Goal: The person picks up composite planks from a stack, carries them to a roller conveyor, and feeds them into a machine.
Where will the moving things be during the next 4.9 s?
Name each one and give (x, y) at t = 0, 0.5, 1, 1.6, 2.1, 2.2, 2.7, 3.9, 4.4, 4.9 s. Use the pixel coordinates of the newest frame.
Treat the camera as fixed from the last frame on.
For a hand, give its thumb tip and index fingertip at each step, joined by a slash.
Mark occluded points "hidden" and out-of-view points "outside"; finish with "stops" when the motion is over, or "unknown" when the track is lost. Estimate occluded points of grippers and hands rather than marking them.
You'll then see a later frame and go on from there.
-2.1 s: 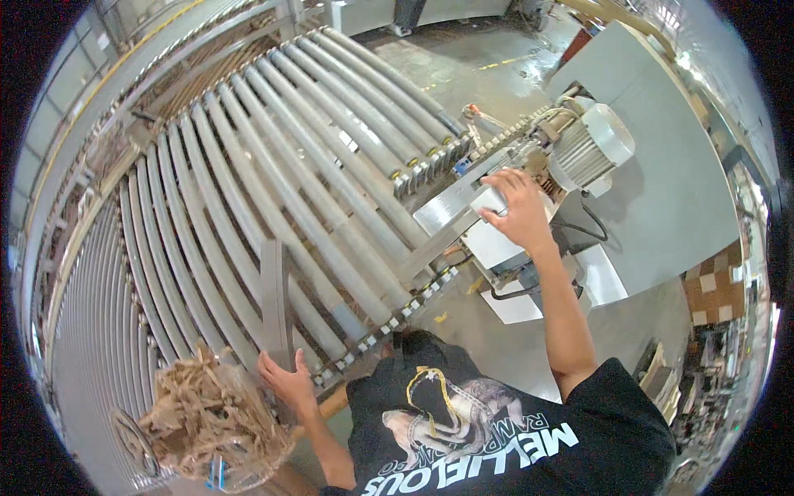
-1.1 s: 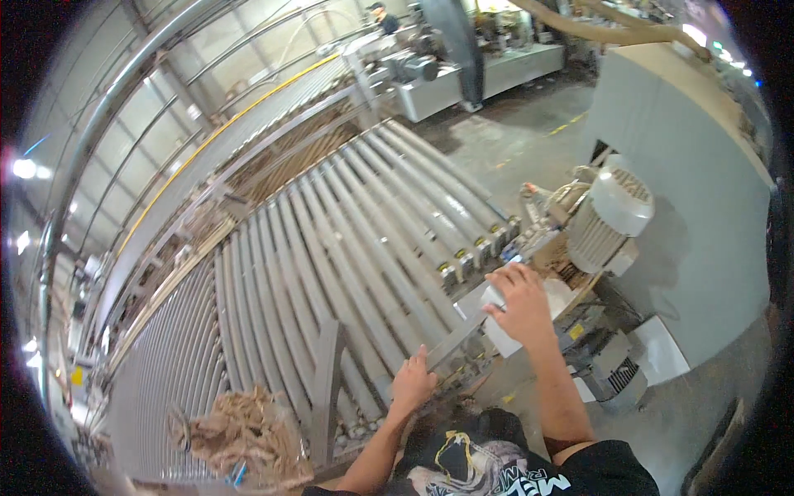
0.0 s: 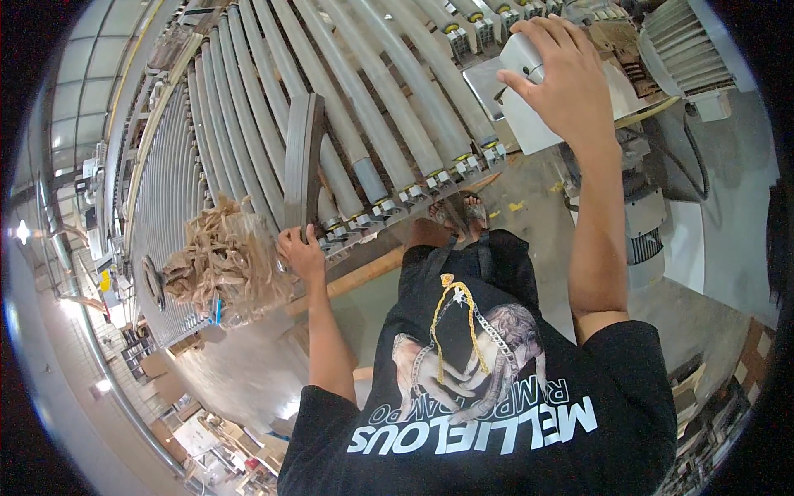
grey plank: hidden hidden hidden (469, 119) (466, 131) (451, 137) (333, 165) (323, 172) hidden hidden
left hand: (311, 227)/(300, 229) (316, 226)/(305, 231) (316, 223)/(283, 222) (459, 148)/(436, 116) (443, 169)/(431, 140) (417, 192)/(404, 173) (338, 249)/(328, 249) (322, 244)/(312, 255) (321, 236)/(285, 239) (336, 235)/(294, 232)
right hand: (514, 70)/(521, 28) (519, 74)/(525, 30) (512, 73)/(524, 31) (510, 75)/(522, 33) (510, 78)/(521, 34) (511, 79)/(522, 35) (518, 85)/(525, 37) (519, 85)/(527, 36) (518, 79)/(525, 34) (531, 75)/(537, 31)

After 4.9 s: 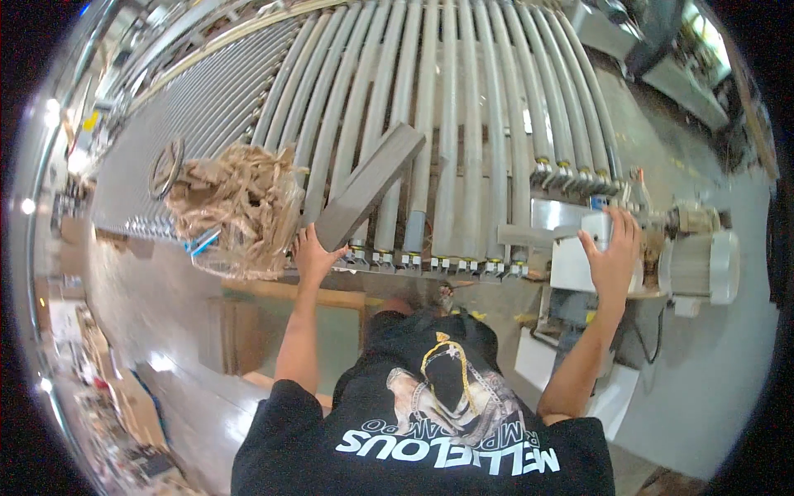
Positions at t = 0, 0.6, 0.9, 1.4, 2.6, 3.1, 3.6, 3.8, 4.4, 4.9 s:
bundle of grey planks: (370, 186) (354, 205) (352, 227) (303, 339) (235, 398) (246, 348) (237, 342) stops
left hand: (345, 252)/(309, 224) (360, 267)/(327, 242) (349, 270)/(330, 248) (325, 348)/(288, 326) (243, 401)/(250, 391) (245, 357)/(254, 349) (235, 355)/(246, 346) (239, 358)/(251, 349) (240, 376)/(248, 384) (241, 378)/(246, 384)
right hand: (586, 236)/(610, 212) (401, 240)/(381, 196) (394, 222)/(351, 207) (371, 302)/(326, 281) (233, 362)/(238, 337) (245, 312)/(257, 300) (239, 303)/(249, 303) (236, 300)/(246, 299) (241, 305)/(247, 295) (240, 301)/(244, 291)

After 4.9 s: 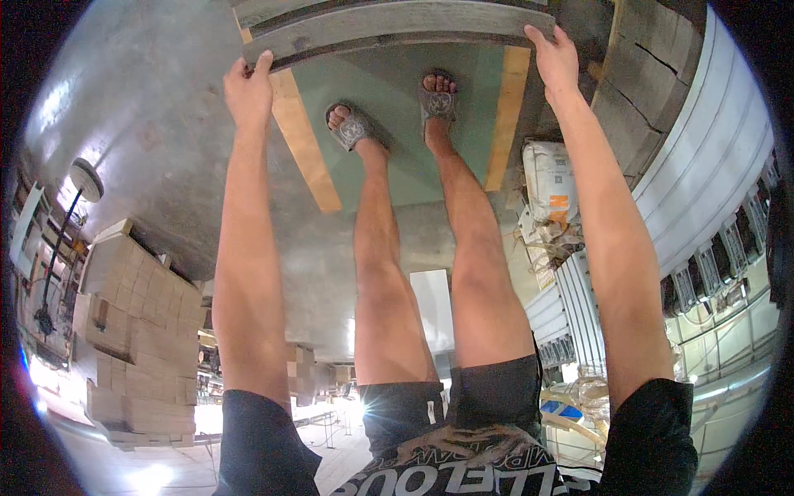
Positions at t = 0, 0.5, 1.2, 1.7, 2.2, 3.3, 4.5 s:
bundle of grey planks: (399, 22) (402, 30) (404, 31) (408, 45) (411, 31) (410, 28) (393, 7)
left hand: (267, 53)/(255, 64) (275, 63)/(267, 70) (268, 63)/(254, 72) (275, 75)/(256, 81) (243, 55)/(252, 53) (222, 41)/(256, 36) (337, 240)/(338, 232)
right hand: (527, 29)/(542, 29) (521, 38)/(536, 38) (517, 39)/(548, 38) (512, 49)/(545, 51) (541, 24)/(545, 30) outside/(536, 21) (439, 268)/(442, 258)

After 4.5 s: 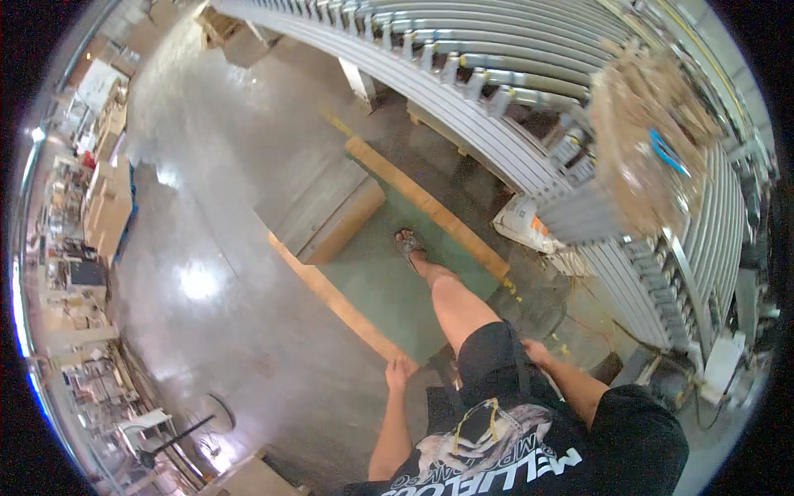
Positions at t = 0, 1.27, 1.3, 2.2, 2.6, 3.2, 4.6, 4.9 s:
bundle of grey planks: hidden (646, 198) (647, 194) (673, 251) (669, 249) (669, 241) (646, 211) (653, 213)
left hand: (402, 357)/(404, 356) (653, 225)/(655, 199) (655, 218)/(655, 192) (673, 266)/(684, 254) (665, 245)/(678, 236) (677, 240)/(675, 232) (647, 221)/(647, 208) (659, 223)/(657, 202)
right hand: (520, 350)/(519, 343) (676, 357)/(676, 352) (679, 357)/(680, 351) (724, 346)/(727, 345) (724, 347)/(724, 348) (724, 349)/(721, 351) stops

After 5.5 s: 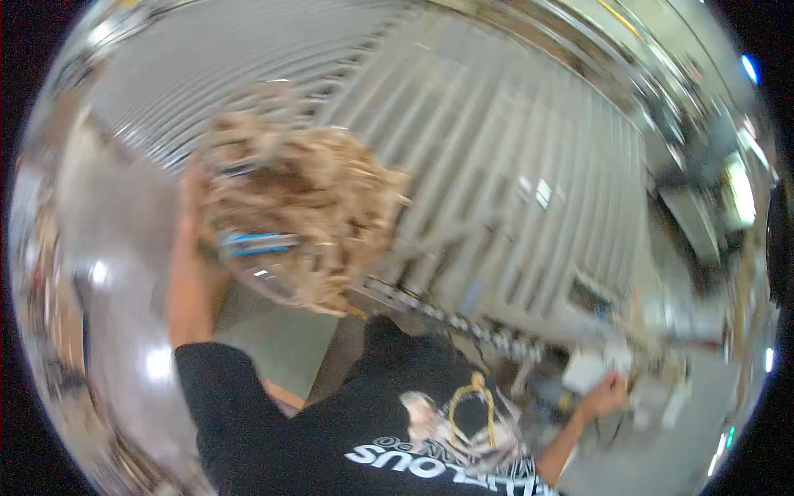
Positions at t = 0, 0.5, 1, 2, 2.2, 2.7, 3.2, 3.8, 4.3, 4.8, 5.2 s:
small stack of grey planks: hidden (489, 304) (490, 280) (506, 283) (505, 285) (502, 279) (501, 253) (507, 291) (495, 295) (480, 285) (451, 252)
left hand: (212, 151)/(208, 147) (208, 165)/(205, 159) (164, 150)/(161, 141) (478, 286)/(482, 263) (465, 290)/(477, 263) (453, 289)/(470, 264) (452, 275)/(458, 251) (481, 303)/(502, 274) (466, 312)/(481, 282) (440, 303)/(448, 284) (414, 284)/(413, 261)
right hand: (614, 372)/(613, 374) (524, 333)/(539, 313) (530, 296)/(537, 278) (508, 312)/(514, 297) (504, 314)/(509, 301) (530, 335)/(538, 320) (485, 311)/(485, 295) (506, 337)/(509, 331) (515, 314)/(513, 286) (509, 294)/(503, 272) (483, 252)/(471, 235)

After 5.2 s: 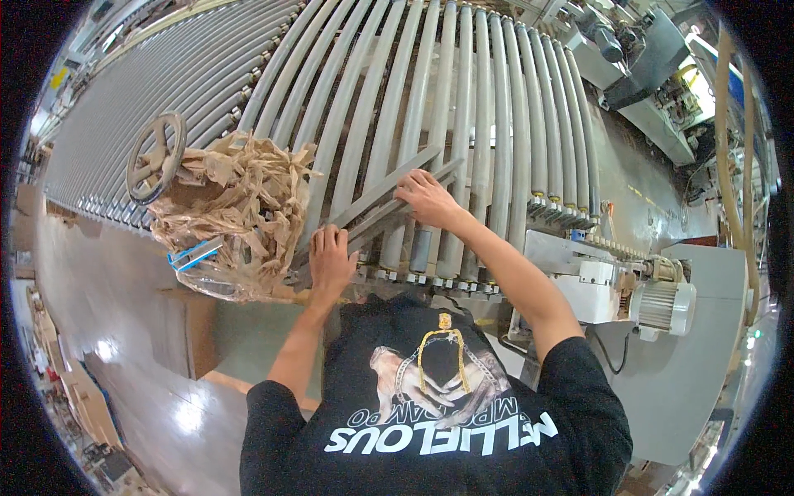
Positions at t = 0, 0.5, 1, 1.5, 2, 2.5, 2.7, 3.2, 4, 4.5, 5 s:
bundle of grey planks: (366, 201) (377, 206) (367, 208) (367, 208) (367, 208) (367, 208) (366, 218) (369, 213) (383, 204) stops
grey plank: hidden (554, 259) (554, 259) (529, 264) (426, 253) (372, 235) (375, 235) (385, 226) (404, 215) stops
left hand: (357, 255)/(346, 233) (352, 251)/(332, 218) (384, 225)/(361, 192) (462, 277)/(474, 258) (360, 286)/(358, 275) (336, 280)/(316, 273) (331, 285)/(292, 281) (339, 276)/(289, 273) (322, 288)/(296, 271) (356, 276)/(330, 248) (444, 266)/(438, 231)
right hand: (416, 206)/(397, 193) (407, 209)/(388, 176) (463, 300)/(468, 290) (477, 291)/(486, 270) (449, 253)/(447, 243) (421, 214)/(415, 200) (431, 216)/(429, 189) (435, 207)/(456, 183) (616, 376)/(643, 295) (650, 371)/(681, 302) (676, 391)/(702, 339)

